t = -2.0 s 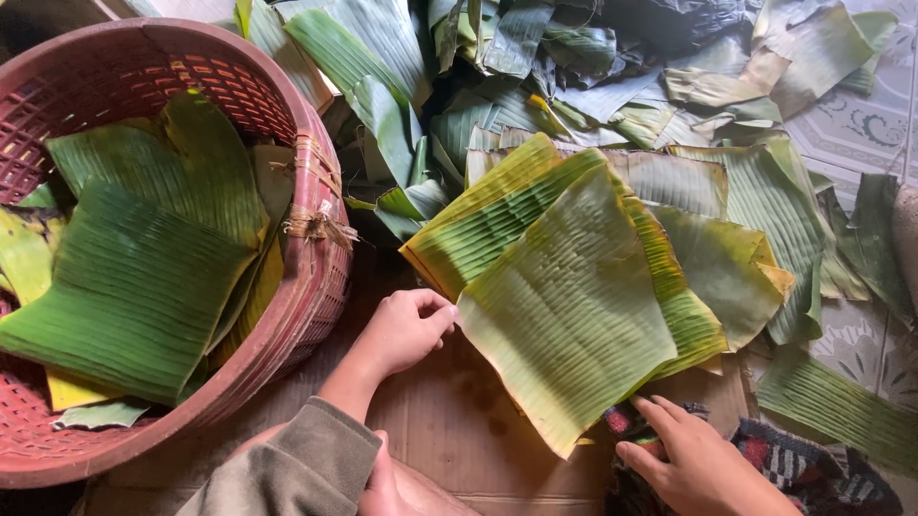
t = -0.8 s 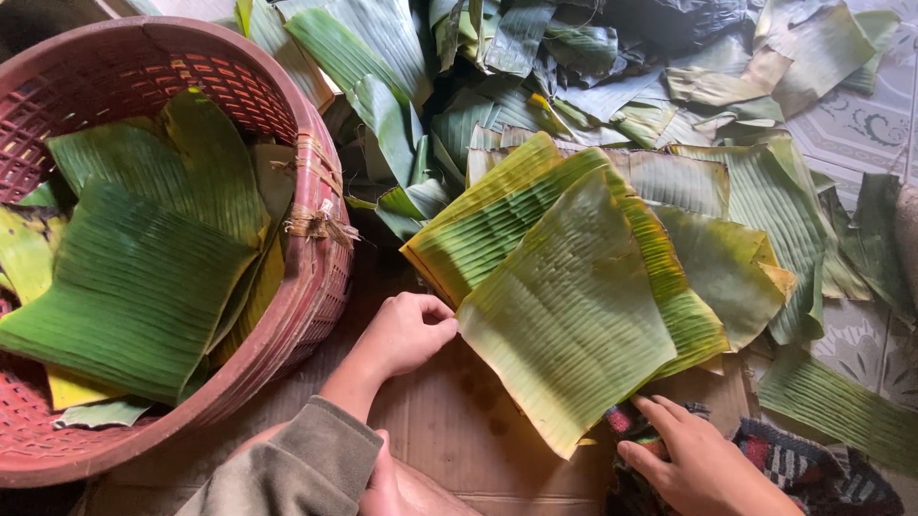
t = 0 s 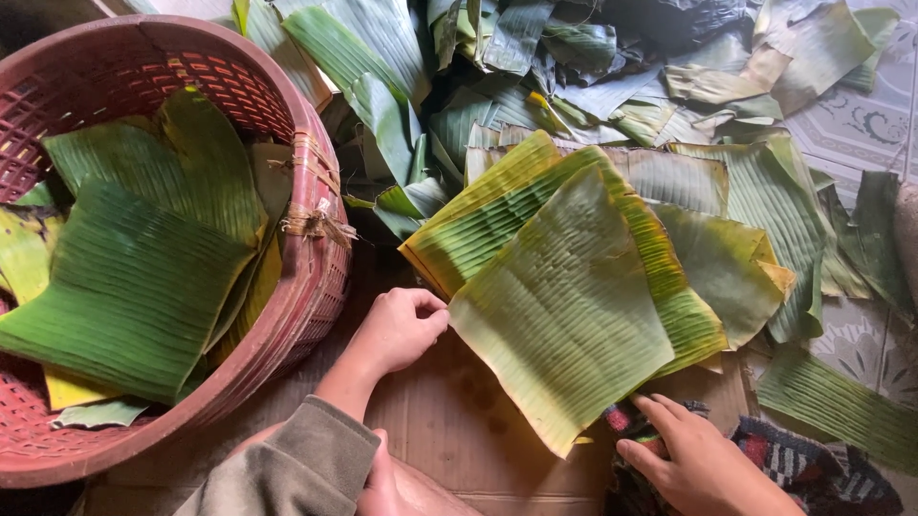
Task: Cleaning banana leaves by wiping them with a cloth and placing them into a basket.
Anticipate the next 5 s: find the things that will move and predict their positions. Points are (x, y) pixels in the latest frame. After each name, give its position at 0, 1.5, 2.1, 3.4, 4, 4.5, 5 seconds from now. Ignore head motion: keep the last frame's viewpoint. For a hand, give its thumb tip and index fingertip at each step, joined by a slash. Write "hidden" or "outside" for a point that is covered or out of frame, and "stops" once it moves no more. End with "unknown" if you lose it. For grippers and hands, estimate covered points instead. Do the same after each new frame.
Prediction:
left hand: (439, 318)/(444, 320) (451, 328)/(453, 325) (441, 328)/(446, 329) (439, 324)/(437, 334) (443, 325)/(446, 331) (453, 340)/(454, 344) (441, 322)/(442, 332)

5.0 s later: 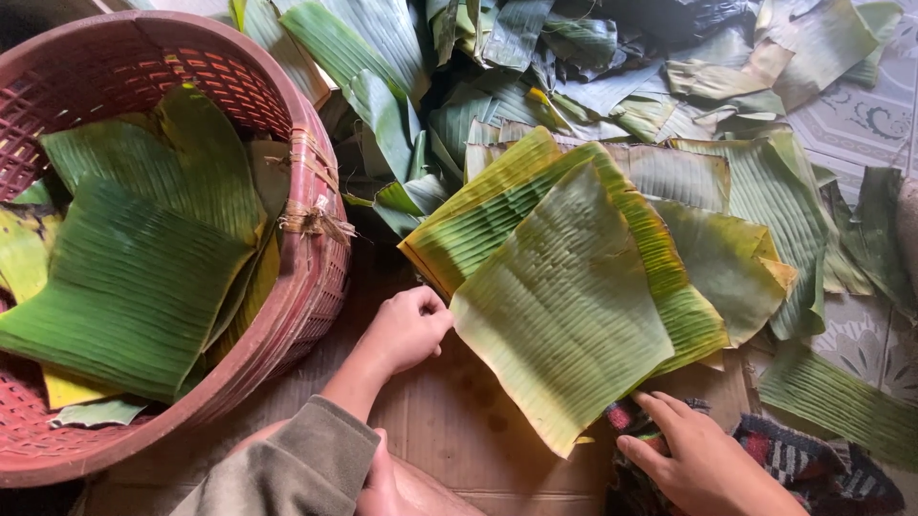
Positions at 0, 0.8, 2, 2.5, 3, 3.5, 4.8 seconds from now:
pale green square banana leaf piece: (565, 308) (552, 305) (549, 305) (553, 310) (555, 317) (554, 318) (555, 326)
left hand: (442, 319)/(443, 329) (429, 297)/(436, 294) (429, 286)/(438, 277) (442, 292)/(448, 286) (444, 298)/(452, 290) (443, 297)/(448, 292) (442, 309)/(444, 322)

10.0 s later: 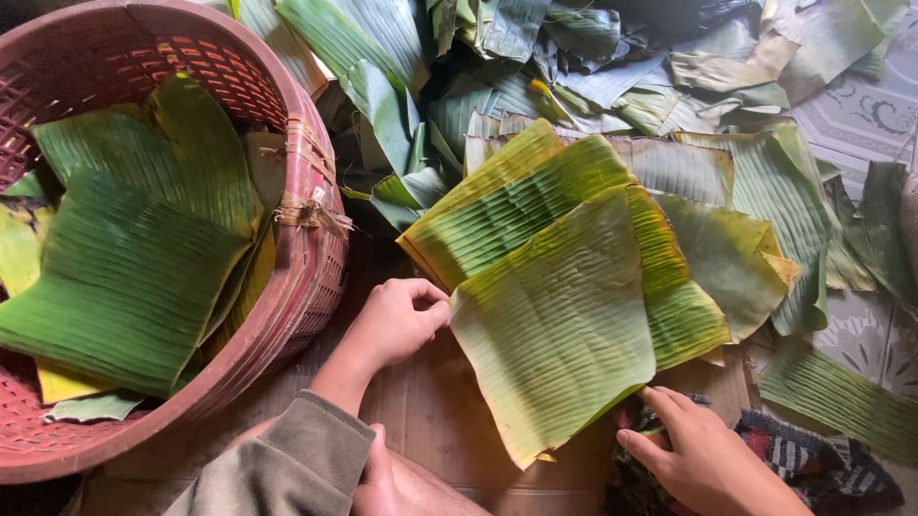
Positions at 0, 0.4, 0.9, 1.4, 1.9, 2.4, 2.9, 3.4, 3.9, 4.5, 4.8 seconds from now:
left hand: (441, 310)/(447, 317) (438, 306)/(446, 314) (440, 307)/(444, 325) (438, 314)/(445, 327) (440, 316)/(452, 326) (446, 320)/(446, 322) (442, 318)/(440, 319) (430, 320)/(429, 326) (432, 323)/(428, 325) (440, 329)/(438, 336) (461, 329)/(450, 332)
right hand: (626, 440)/(639, 402) (625, 440)/(640, 401) (627, 440)/(643, 400) (626, 438)/(639, 402) (625, 438)/(638, 400) (626, 438)/(643, 396) (625, 439)/(642, 396) (628, 439)/(642, 399) (625, 443)/(641, 395) (624, 442)/(641, 399) (609, 472)/(636, 398)

